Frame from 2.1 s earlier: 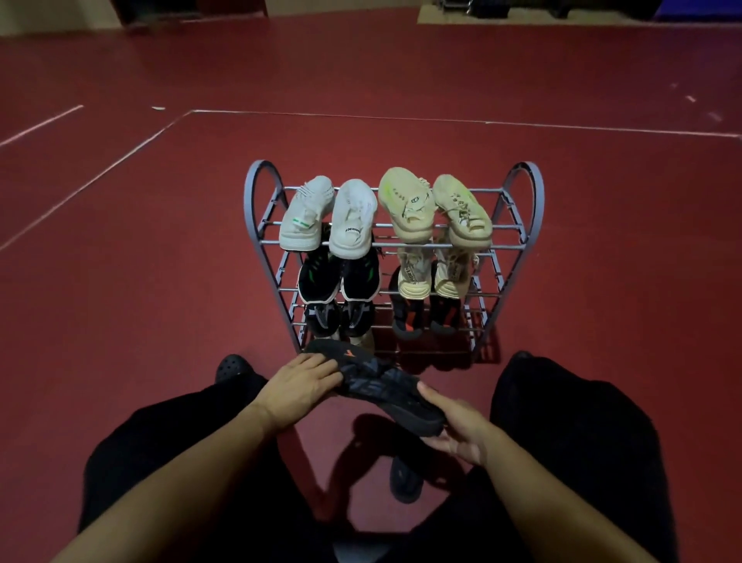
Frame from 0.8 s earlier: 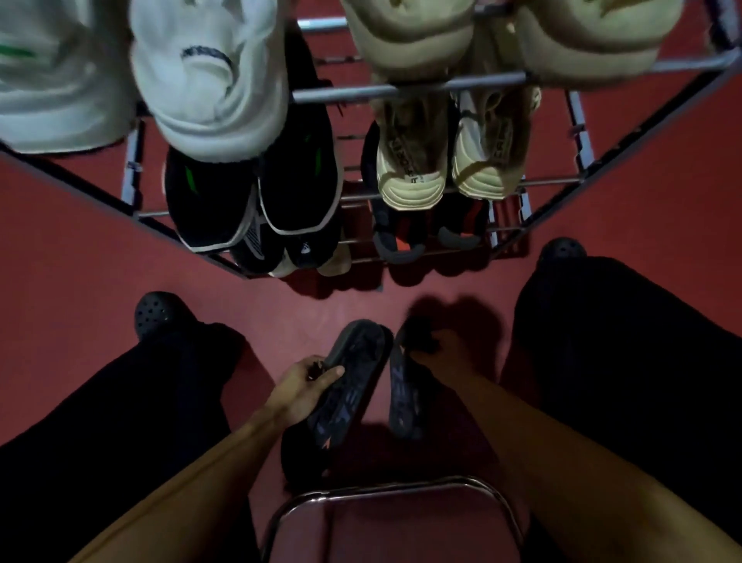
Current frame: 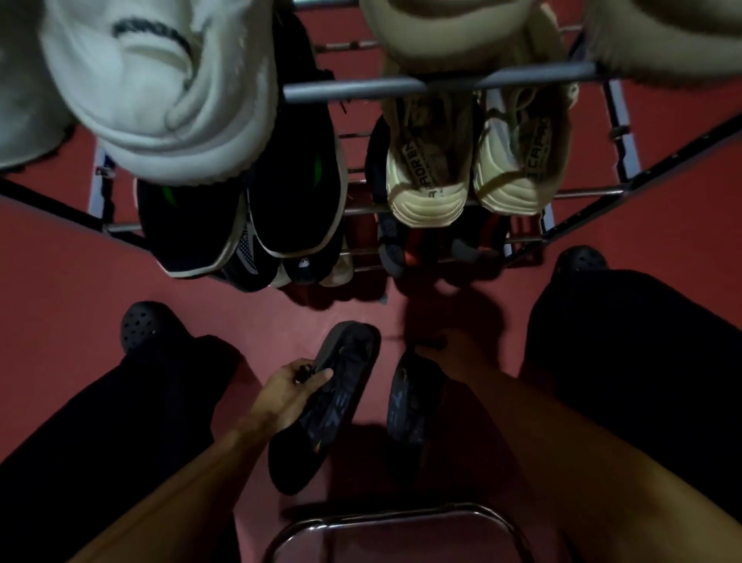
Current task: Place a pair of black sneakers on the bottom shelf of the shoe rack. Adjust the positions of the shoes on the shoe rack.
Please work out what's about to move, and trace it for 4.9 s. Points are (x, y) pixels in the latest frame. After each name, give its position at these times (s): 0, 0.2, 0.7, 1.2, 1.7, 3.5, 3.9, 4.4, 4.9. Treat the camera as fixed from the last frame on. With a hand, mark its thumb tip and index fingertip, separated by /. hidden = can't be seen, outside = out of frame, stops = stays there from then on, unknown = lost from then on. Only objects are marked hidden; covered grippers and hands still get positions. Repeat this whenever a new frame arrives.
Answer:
black sneaker with orange marks: (327, 404) (317, 423) (338, 456) (362, 464) (385, 421) hidden hidden (407, 291) (407, 291)
black sneaker with orange marks: (414, 400) (410, 409) (417, 412) (433, 411) (452, 386) hidden hidden (449, 290) (449, 290)
left hand: (335, 372)/(328, 378) (324, 382)/(318, 397) (301, 433)/(310, 457) (362, 445)/(365, 454) (398, 441)/(392, 427) (403, 327)/(393, 291) (420, 324)/(406, 292) (395, 330)/(378, 311) (369, 387)/(343, 344)
right hand: (415, 352)/(426, 352) (438, 361)/(450, 361) (434, 489)/(426, 469) (438, 490)/(438, 458) (458, 449)/(456, 430) (434, 326)/(451, 298) (423, 325)/(450, 292) (437, 320)/(458, 303) (464, 379)/(483, 313)

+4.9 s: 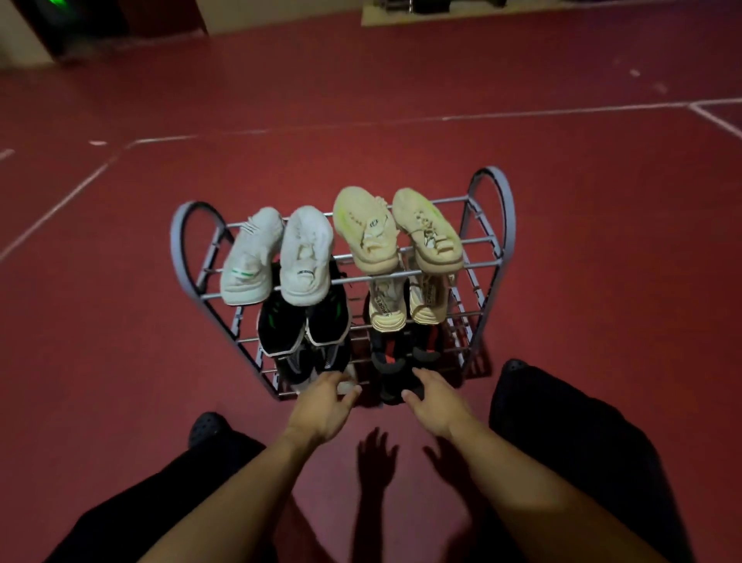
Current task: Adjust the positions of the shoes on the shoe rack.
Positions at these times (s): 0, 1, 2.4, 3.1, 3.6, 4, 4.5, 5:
black sneaker with green stripes and white sole: (282, 319) (282, 319) (281, 331) (303, 351) (314, 369) (339, 392) (344, 465) (316, 441)
black sneaker with green stripes and white sole: (328, 313) (328, 313) (336, 315) (354, 327) (352, 327) (357, 325) (301, 394) (295, 387)
left hand: (359, 387)/(349, 380) (303, 352)/(291, 345) (283, 355)/(286, 363) (335, 384)/(342, 387) (292, 384)/(293, 386) (239, 342)/(237, 358) (320, 389)/(315, 351) (329, 372)/(300, 357)
right hand: (405, 392)/(415, 367) (366, 348)/(373, 318) (322, 331)/(336, 337) (346, 354)/(357, 358) (371, 346)/(379, 348) (394, 332)/(391, 331) (345, 356)/(342, 359) (329, 330)/(336, 358)

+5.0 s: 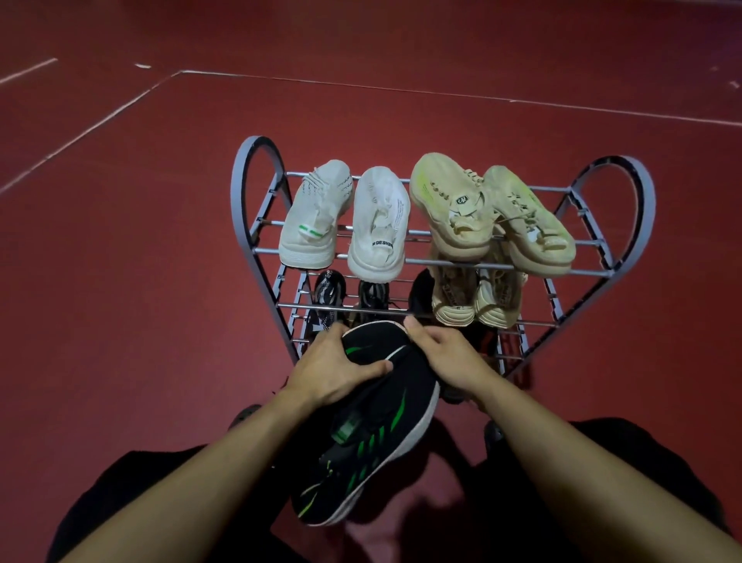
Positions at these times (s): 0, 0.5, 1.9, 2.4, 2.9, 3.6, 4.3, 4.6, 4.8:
black sneaker with green stripes and white sole: (365, 439) (388, 396) (400, 368) (394, 355) (385, 333) (379, 299) stops
black sneaker with green stripes and white sole: (348, 371) (332, 392) (331, 302) (327, 293) stops
left hand: (393, 364)/(355, 338) (351, 321)/(325, 339) (320, 317)/(330, 325) (324, 306)/(333, 320) (384, 359)/(385, 363) (343, 342)/(351, 341) (347, 340)/(352, 343) (358, 368)/(352, 365) (368, 366)/(361, 368)
right hand: (403, 317)/(399, 349) (399, 339)/(395, 331) (414, 310)/(404, 325) (400, 323)/(400, 319) (393, 320)/(386, 326) (385, 323)/(394, 323) (382, 322)/(387, 325) (402, 369)/(416, 353) (412, 376)/(428, 363)

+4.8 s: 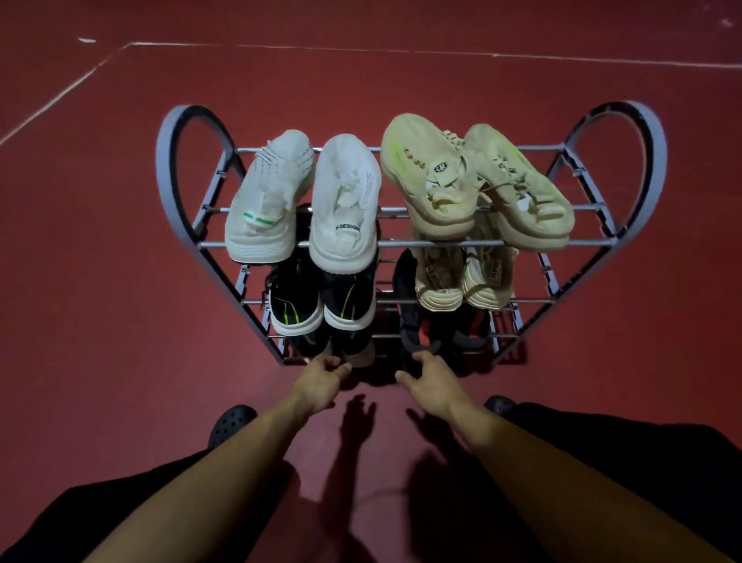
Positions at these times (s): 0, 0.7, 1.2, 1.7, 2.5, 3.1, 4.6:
black sneaker with gray mesh pattern: (308, 342) (308, 342) (308, 342) (308, 342) (346, 375) (370, 401) (381, 474)
black sneaker with gray mesh pattern: (351, 341) (351, 341) (358, 343) (382, 352) (399, 358) (426, 380) (340, 408)
left hand: (348, 363)/(342, 365) (365, 344)/(369, 349) (362, 352)/(367, 347) (348, 357)/(354, 371) (381, 413)/(383, 413) (400, 459)/(400, 475) (375, 403)/(354, 382)
right hand: (397, 371)/(415, 354) (414, 334)/(422, 355) (417, 339)/(418, 353) (382, 362)/(380, 363) (398, 381)/(398, 382) (447, 396)/(441, 407) (369, 400)/(366, 382)

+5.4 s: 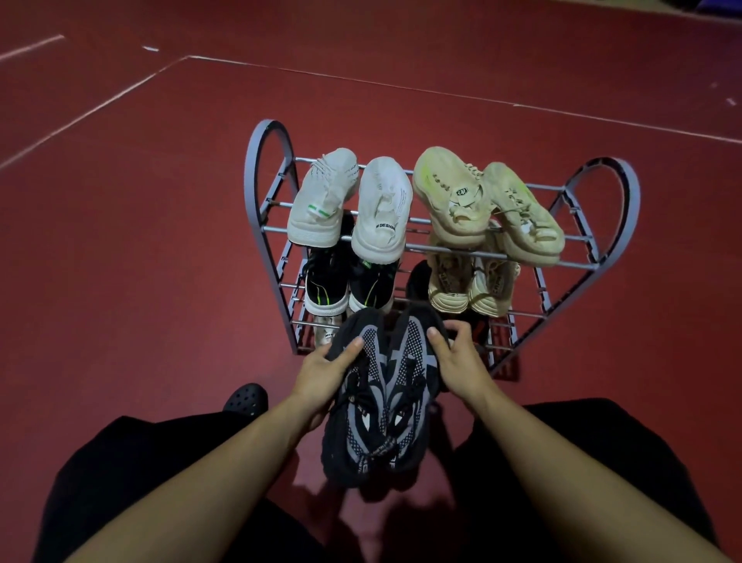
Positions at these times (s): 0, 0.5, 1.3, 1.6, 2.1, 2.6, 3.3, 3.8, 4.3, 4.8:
black sneaker with gray mesh pattern: (412, 389) (406, 409) (400, 387) (397, 383) (380, 377) (383, 340) (380, 336) (385, 304) stops
black sneaker with gray mesh pattern: (357, 397) (353, 424) (353, 391) (352, 382) (335, 346) (334, 324) stops
left hand: (365, 344)/(362, 349) (341, 360)/(369, 395) (360, 395)/(371, 385) (355, 396)/(354, 373) (330, 336)/(317, 329) (330, 311)/(322, 296) (345, 367)/(345, 329) (348, 384)/(335, 351) (371, 415)/(349, 390) (397, 420)/(374, 388)
right hand: (428, 328)/(438, 327) (418, 361)/(409, 379) (397, 371)/(391, 376) (380, 384)/(394, 367) (377, 381)/(385, 369) (390, 308)/(392, 303) (372, 373)/(372, 342) (381, 391)/(386, 359) (414, 419)/(427, 392) (428, 423)/(441, 391)

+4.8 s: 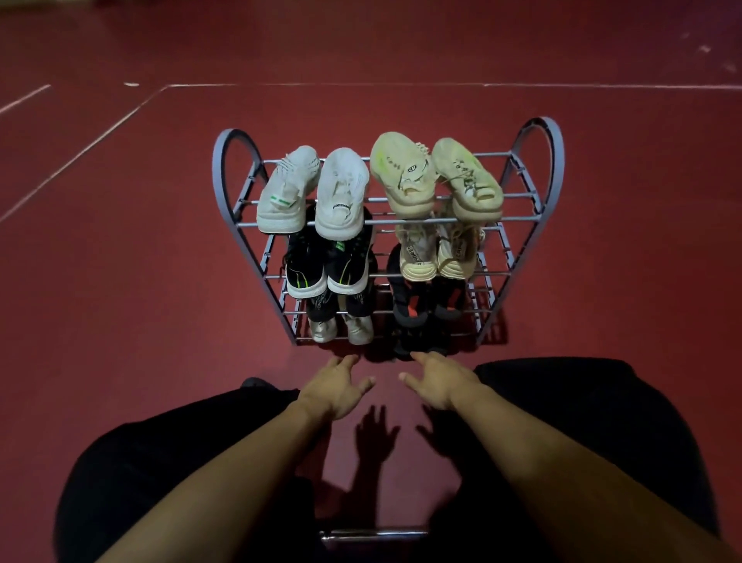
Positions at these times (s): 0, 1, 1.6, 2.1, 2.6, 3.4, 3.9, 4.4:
black sneaker with orange marks: (409, 345) hidden hidden hidden (405, 356) (397, 359) (399, 366) (399, 373)
black sneaker with orange marks: (438, 344) hidden hidden hidden hidden (432, 343) (439, 355) (443, 360)
left hand: (374, 377)/(355, 355) (357, 350)/(352, 348) (343, 310)/(349, 311) (372, 336)/(374, 337) (402, 351)/(407, 352) (397, 361)/(395, 366) (409, 390)/(410, 394) (428, 402)/(430, 405)
right hand: (401, 375)/(415, 349) (386, 361)/(392, 348) (361, 336)/(367, 331) (383, 353)/(391, 341) (412, 360)/(421, 352) (430, 350)/(430, 350) (434, 374)/(427, 376) (454, 372)/(453, 388)

